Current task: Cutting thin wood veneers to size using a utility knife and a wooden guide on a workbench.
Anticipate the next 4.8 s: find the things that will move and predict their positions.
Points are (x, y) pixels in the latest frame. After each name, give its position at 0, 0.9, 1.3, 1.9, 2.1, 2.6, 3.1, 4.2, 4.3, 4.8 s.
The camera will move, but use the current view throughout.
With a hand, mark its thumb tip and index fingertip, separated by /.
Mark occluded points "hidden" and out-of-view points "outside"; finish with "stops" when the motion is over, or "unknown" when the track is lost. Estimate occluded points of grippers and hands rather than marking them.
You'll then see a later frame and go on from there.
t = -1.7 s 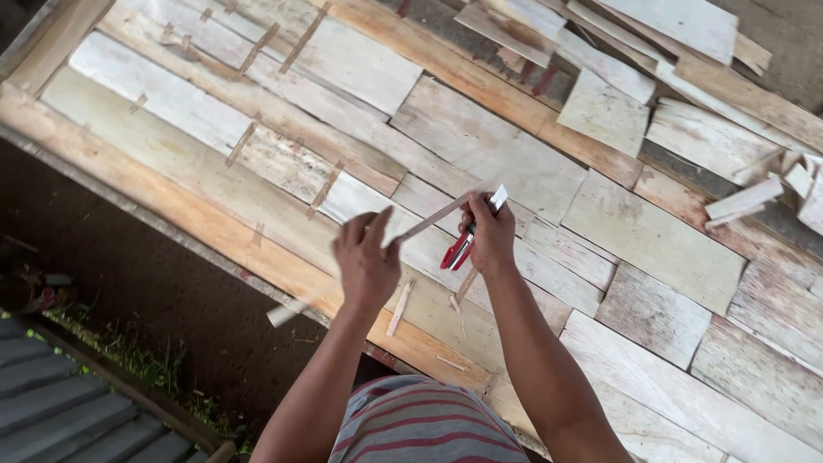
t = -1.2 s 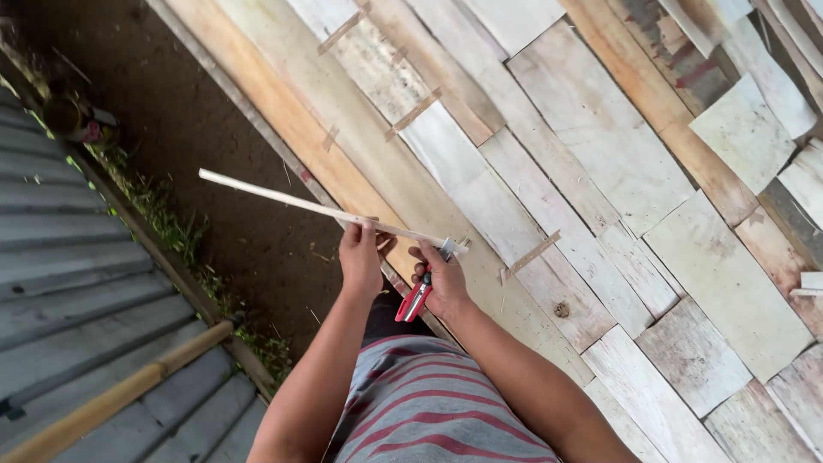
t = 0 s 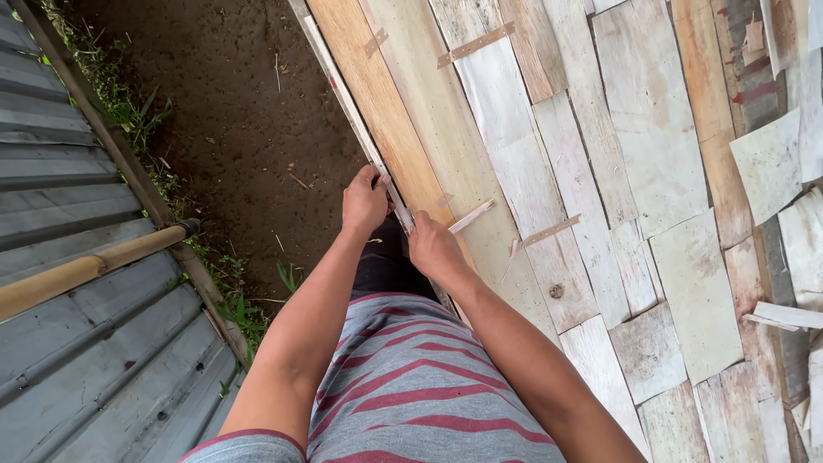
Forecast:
right hand: (414, 233)/(417, 231) (417, 238)/(419, 236) (418, 242)/(421, 239) (424, 254)/(428, 252) (426, 258)/(429, 257) (430, 264)/(432, 263) (428, 267)/(432, 266) (436, 284)/(439, 283) (439, 284)/(442, 285) (426, 269)/(431, 269)

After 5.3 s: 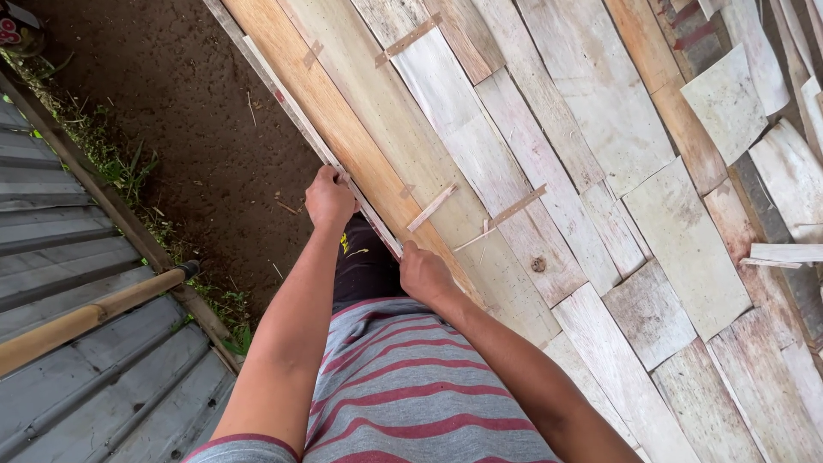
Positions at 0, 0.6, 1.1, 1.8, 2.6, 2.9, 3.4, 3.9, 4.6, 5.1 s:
red utility knife: hidden hidden (408, 265) (489, 228) (422, 185) (498, 200) (614, 180) (667, 165) stops
long thin veneer strip: (323, 148) (324, 148) (324, 148) (351, 105) (394, 29) (470, 13) (575, 41) (622, 54) stops
left hand: (344, 176)/(342, 180) (346, 175)/(344, 180) (343, 176)/(343, 178) (368, 129)/(373, 139) (418, 44)/(419, 57) (498, 39)/(495, 51) (582, 40)/(579, 45) (609, 4)/(597, 6) (607, 15)/(608, 6) (622, 63)/(642, 41)
right hand: (404, 262)/(410, 262) (408, 270)/(413, 271) (415, 277)/(420, 279) (483, 230)/(487, 238) (410, 184)/(417, 191) (516, 177)/(521, 175) (640, 159)/(638, 163) (681, 140)/(677, 147) stops

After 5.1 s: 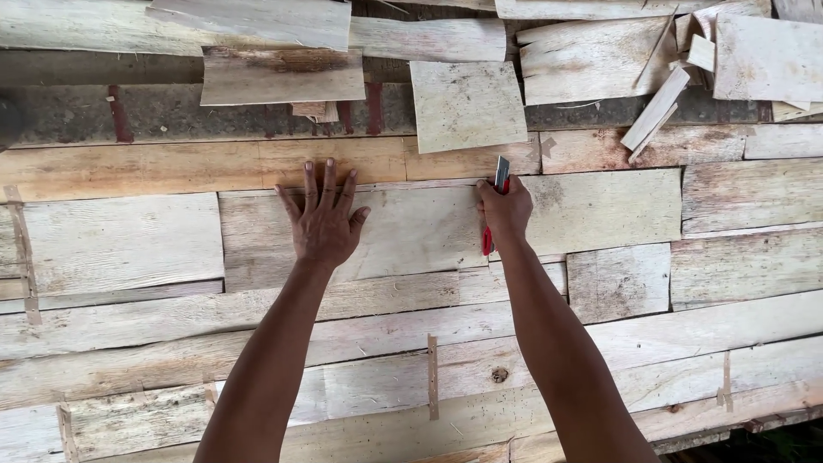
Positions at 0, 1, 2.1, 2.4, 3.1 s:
red utility knife: (494, 208) (498, 208) (475, 280) (521, 297) (591, 294)
left hand: (365, 207)/(356, 170) (368, 208)/(363, 175) (429, 298)/(428, 257) (448, 307)/(451, 262) (535, 328)/(539, 289)
right hand: (478, 185)/(486, 184) (486, 183)/(493, 183) (457, 286)/(477, 291) (501, 288)/(513, 291) (579, 294)/(592, 288)

